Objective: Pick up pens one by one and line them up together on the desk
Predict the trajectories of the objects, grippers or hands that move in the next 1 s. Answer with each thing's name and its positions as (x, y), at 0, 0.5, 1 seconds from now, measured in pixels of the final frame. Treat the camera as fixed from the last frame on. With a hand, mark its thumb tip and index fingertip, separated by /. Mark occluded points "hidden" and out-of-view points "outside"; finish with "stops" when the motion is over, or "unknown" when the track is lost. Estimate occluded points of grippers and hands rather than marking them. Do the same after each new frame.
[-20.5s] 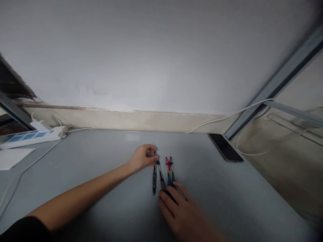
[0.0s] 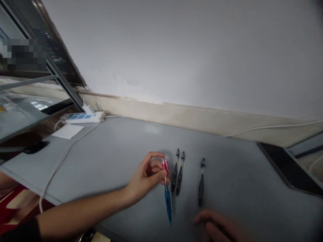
blue pen with red top: (167, 191) (171, 170) (174, 169)
left hand: (169, 171)/(163, 159) (177, 160)/(172, 147) (172, 165)/(171, 154)

